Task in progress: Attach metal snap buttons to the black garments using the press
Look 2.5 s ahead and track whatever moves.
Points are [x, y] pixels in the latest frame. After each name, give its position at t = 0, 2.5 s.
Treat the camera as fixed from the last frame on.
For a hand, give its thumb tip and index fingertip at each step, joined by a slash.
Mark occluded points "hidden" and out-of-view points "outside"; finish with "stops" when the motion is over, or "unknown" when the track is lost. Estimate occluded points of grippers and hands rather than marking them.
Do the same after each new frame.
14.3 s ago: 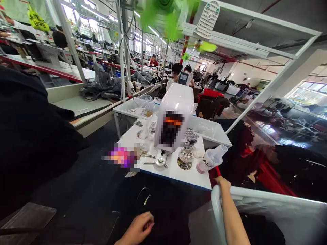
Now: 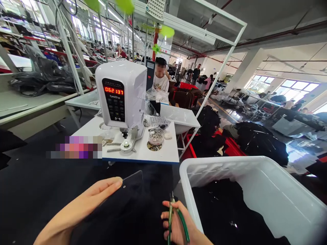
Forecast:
black garment: [130, 208] [150, 183]
green-handled pliers: [175, 216] [174, 149]
left hand: [127, 187]/[120, 197] [147, 172]/[147, 176]
right hand: [172, 202]/[164, 205] [172, 154]/[176, 149]

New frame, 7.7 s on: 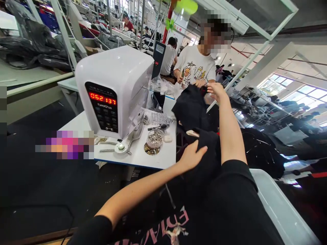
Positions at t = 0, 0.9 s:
black garment: [197, 129] [188, 124]
left hand: [207, 147]/[208, 140] [191, 136]/[189, 132]
right hand: [208, 83]/[208, 85] [189, 146]/[191, 142]

